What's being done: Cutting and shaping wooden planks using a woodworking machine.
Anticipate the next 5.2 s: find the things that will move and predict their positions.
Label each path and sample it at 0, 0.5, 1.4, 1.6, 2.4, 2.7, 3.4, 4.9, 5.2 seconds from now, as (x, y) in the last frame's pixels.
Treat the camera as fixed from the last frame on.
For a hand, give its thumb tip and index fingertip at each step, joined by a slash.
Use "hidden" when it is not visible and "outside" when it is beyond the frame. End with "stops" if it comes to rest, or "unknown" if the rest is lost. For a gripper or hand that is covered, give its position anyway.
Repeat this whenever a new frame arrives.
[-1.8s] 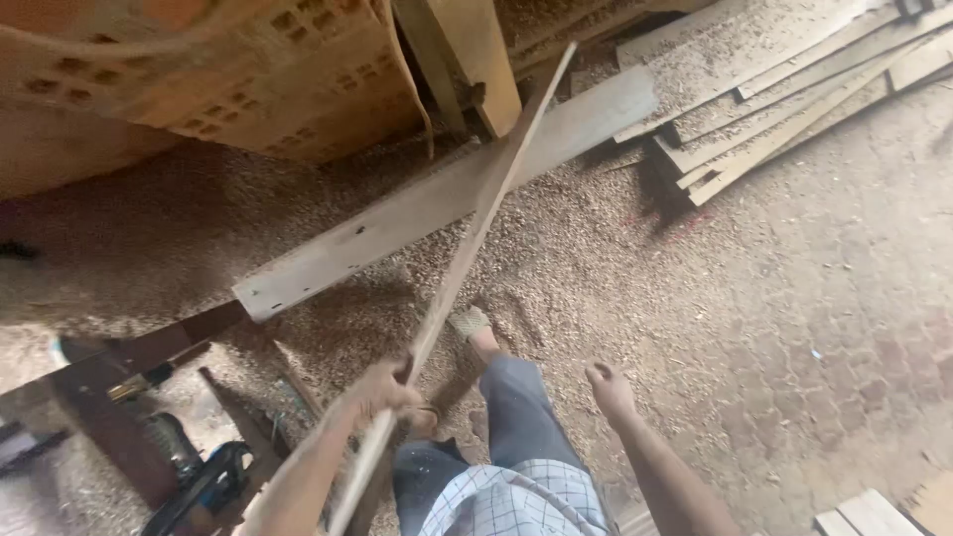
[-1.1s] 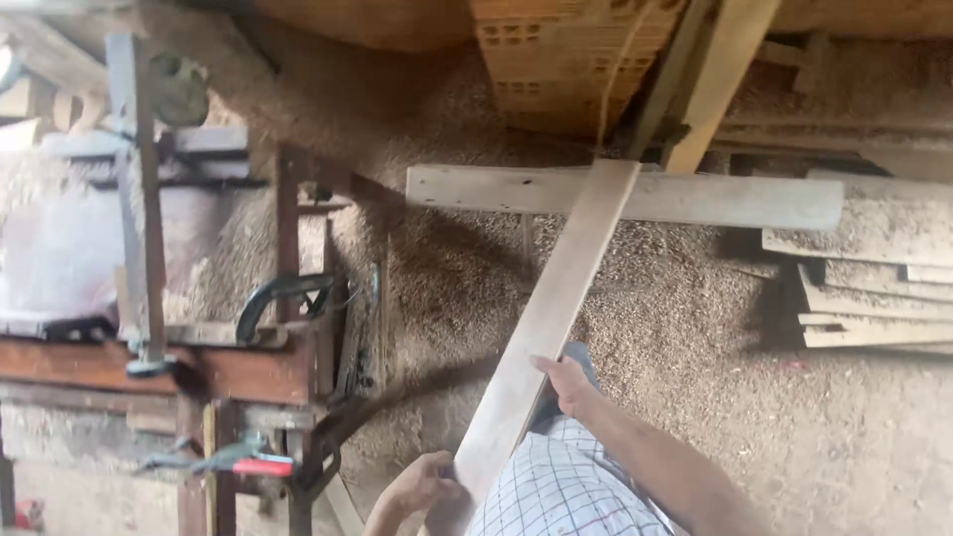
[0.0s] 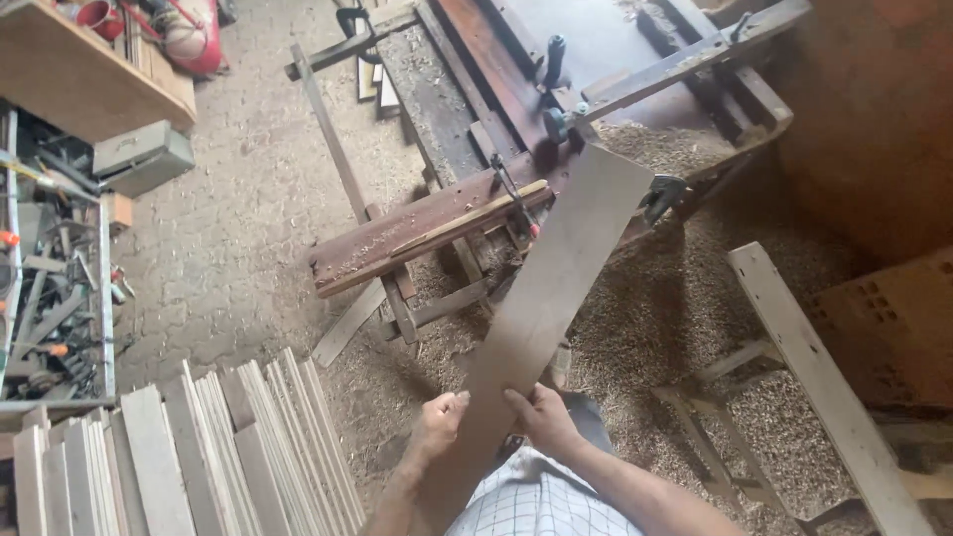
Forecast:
long pale wooden plank: (524, 331) (413, 332) (311, 241) (254, 288) (338, 249) (389, 251) (401, 242) (397, 208) (386, 186)
reddish wooden sliding carriage: (424, 231) (424, 231) (424, 231) (424, 231) (424, 231) (424, 231) (424, 231) (429, 219) (417, 204)
red-handled toggle clamp: (517, 201) (519, 230) (520, 207) (512, 206) (524, 224) (525, 231) (525, 231) (507, 204) (491, 187)
left hand: (466, 396)/(460, 417) (368, 386)/(365, 426) (333, 213)/(308, 240) (226, 265)/(197, 297) (375, 225)/(357, 248) (432, 223)/(406, 245) (498, 240)/(480, 214) (486, 220)/(474, 189) (469, 200)/(459, 172)
right hand: (509, 392)/(500, 393) (526, 260)/(533, 239) (536, 215)/(531, 217) (531, 187)/(536, 176) (525, 237)/(529, 230) (534, 198)/(538, 189) (529, 185)/(525, 169) (496, 181)/(498, 153) (479, 160)/(482, 134)

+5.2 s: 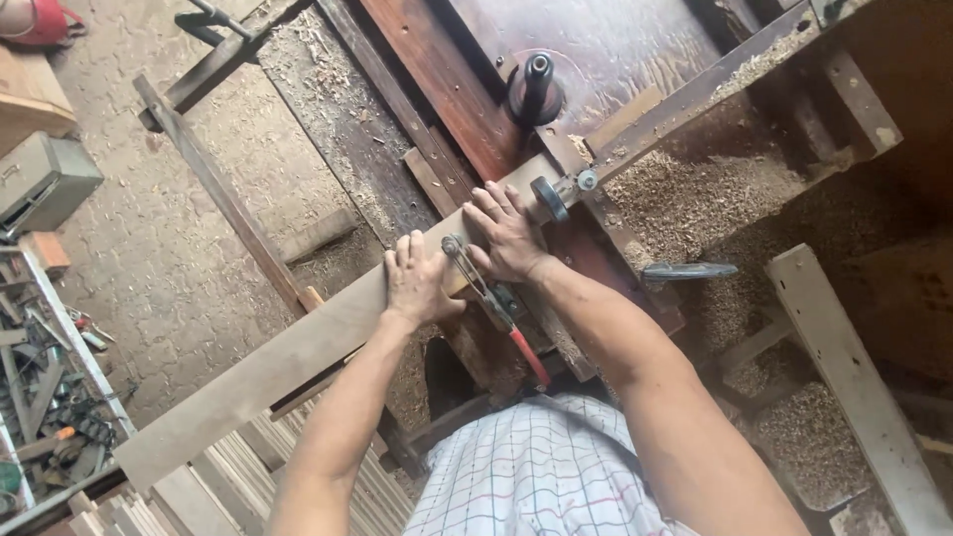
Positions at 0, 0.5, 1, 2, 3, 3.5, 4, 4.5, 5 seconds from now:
long pale wooden plank: (343, 323) (336, 312) (328, 291) (300, 292) (301, 282) (297, 277) (298, 266) (292, 260) (265, 184)
reddish wooden sliding carriage: (390, 325) (390, 284) (364, 267) (322, 269) (329, 268) (329, 270) (332, 261) (329, 258) (304, 185)
red-handled toggle clamp: (491, 305) (483, 281) (473, 273) (469, 260) (464, 257) (462, 253) (459, 242) (455, 236) (431, 153)
left hand: (461, 309)/(439, 264) (454, 285)/(436, 236) (445, 280)/(434, 223) (441, 269)/(417, 231) (435, 262)/(419, 217) (434, 259)/(420, 206) (430, 251)/(417, 201) (428, 245)/(410, 203) (401, 167)/(387, 124)
right hand: (468, 250)/(467, 205) (458, 230)/(457, 185) (452, 223)/(453, 177) (447, 210)/(448, 164) (442, 202)/(443, 157) (438, 196)/(440, 150) (437, 191)/(436, 147) (434, 184)/(432, 139) (406, 99)/(405, 75)

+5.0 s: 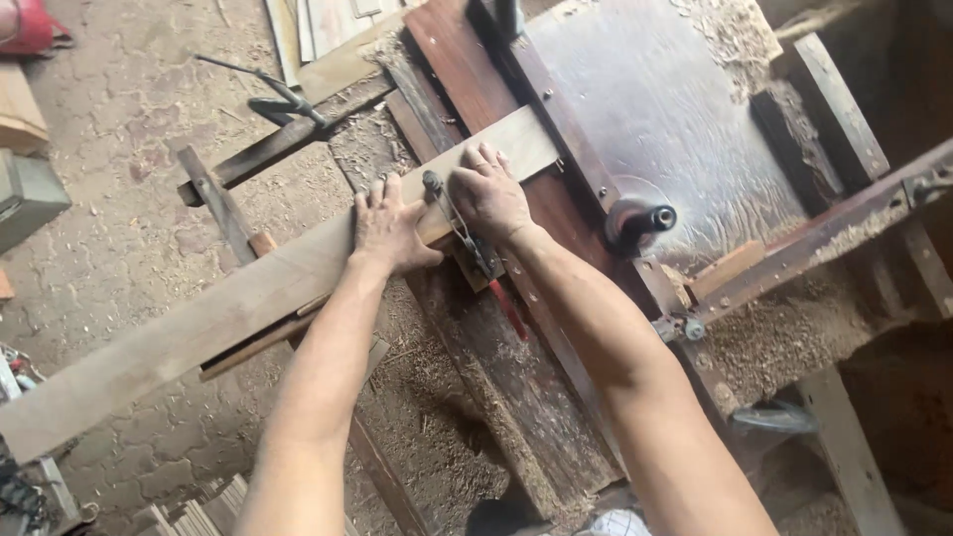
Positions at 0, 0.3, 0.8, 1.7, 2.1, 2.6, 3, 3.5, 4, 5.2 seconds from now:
long pale wooden plank: (286, 277) (261, 246) (247, 253) (359, 522) outside outside outside (709, 533) (713, 497) (678, 452)
reddish wooden sliding carriage: (335, 283) (329, 248) (321, 247) (469, 450) (504, 511) stops
red-handled toggle clamp: (476, 253) (453, 202) (445, 196) (617, 450) outside stops
left hand: (436, 258)/(422, 209) (417, 218)/(397, 179) (419, 209)/(395, 165) (365, 524)/(363, 491) outside outside outside outside (646, 374)/(619, 375) (578, 272)/(541, 276)
right hand: (454, 195)/(453, 167) (458, 240)/(470, 228) (473, 239)/(474, 240) (637, 519)/(640, 473) outside outside outside outside outside outside

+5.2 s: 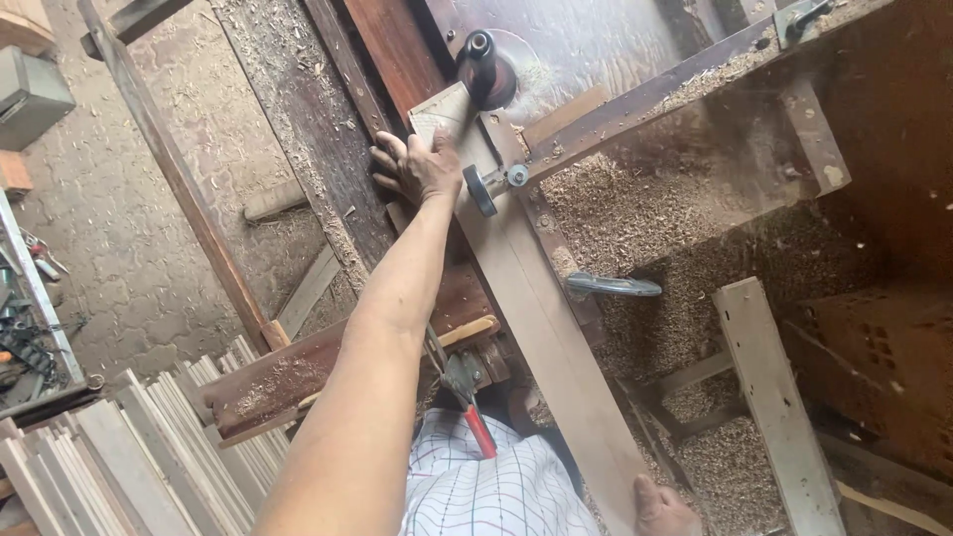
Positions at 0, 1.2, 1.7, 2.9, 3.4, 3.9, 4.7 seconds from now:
long pale wooden plank: (548, 328) (525, 284) (508, 255) (516, 263) (527, 256) (500, 219) (470, 160)
left hand: (442, 127)/(419, 139) (423, 75)/(395, 86) (405, 43)/(378, 53) (439, 98)/(401, 110) (449, 122)/(423, 135) (429, 92)/(401, 102) (400, 33)/(379, 51)
right hand: (638, 478)/(640, 506) (622, 432)/(628, 472) (609, 405)/(626, 451) (619, 399)/(651, 404) unknown

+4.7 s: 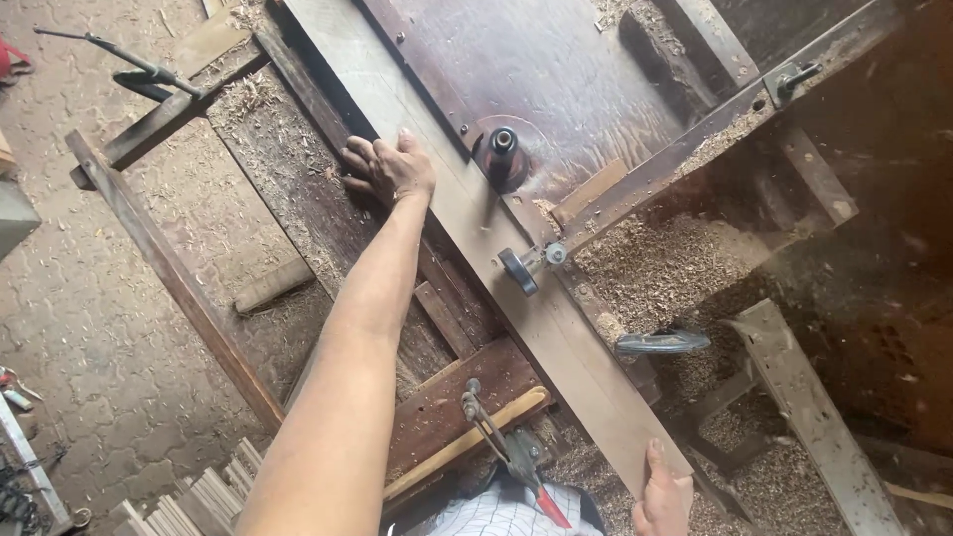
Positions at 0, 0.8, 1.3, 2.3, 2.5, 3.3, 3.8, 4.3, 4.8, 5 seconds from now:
long pale wooden plank: (484, 238) (458, 190) (438, 190) (456, 179) (446, 167) (424, 133) (422, 132) (431, 128) (415, 127) (409, 114)
left hand: (403, 130)/(380, 145) (368, 80)/(363, 100) (364, 88)/(317, 101) (453, 196)/(438, 207) (437, 174)/(429, 187) (421, 158)/(404, 173) (468, 208)/(445, 228) (464, 196)/(438, 217) (456, 186)/(426, 207) (450, 175)/(420, 196)
right hand: (657, 442)/(652, 443) (626, 403)/(619, 413) (609, 389)/(614, 389) (577, 389)/(577, 421) (560, 366)/(558, 397) (528, 319)/(530, 350) (518, 312)/(512, 322) (506, 289)/(500, 317) (644, 372)/(723, 362) (642, 370)/(724, 358)

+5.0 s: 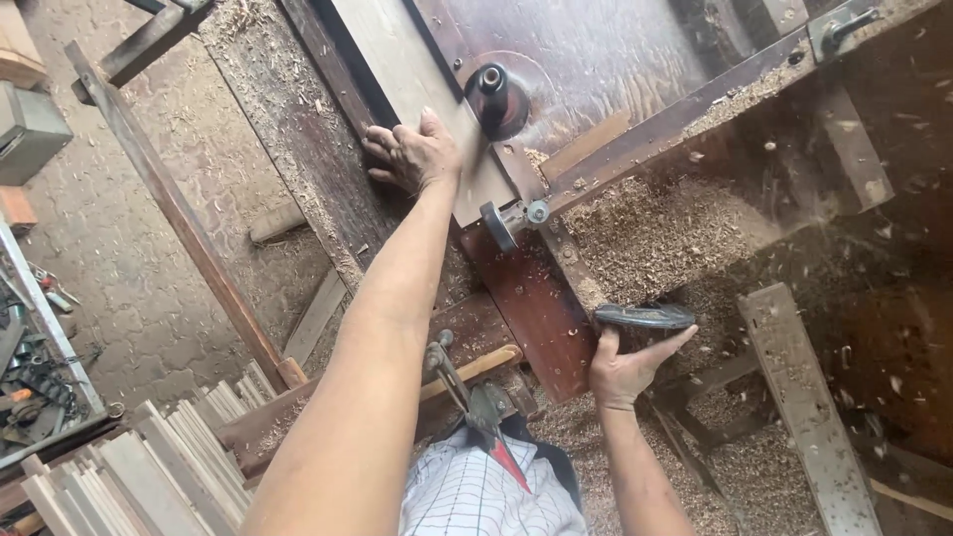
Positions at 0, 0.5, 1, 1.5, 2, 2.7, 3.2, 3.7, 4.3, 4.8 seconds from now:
long pale wooden plank: (384, 37) (381, 23) (386, 27) outside outside hidden hidden hidden hidden hidden
long pale wooden plank: (819, 432) (819, 432) (819, 432) (819, 432) (819, 432) (819, 432) (819, 432) (819, 432) (906, 487) (813, 521)
left hand: (428, 109)/(401, 132) (406, 74)/(386, 100) (380, 29)/(361, 56) (407, 126)/(397, 113) (347, 4)/(343, 19) (449, 351)/(453, 335) (604, 406)/(585, 379) (610, 311)/(624, 276) (785, 348)/(811, 342) (678, 470)/(671, 449)
right hand: (610, 331)/(697, 327) (613, 329)/(697, 324) (614, 322)/(695, 319) (625, 320)/(699, 322) (626, 301)/(694, 306) (608, 311)/(677, 317) (646, 485)/(652, 487) (620, 483)/(615, 476) (619, 519)/(610, 512) (791, 449)/(769, 424)

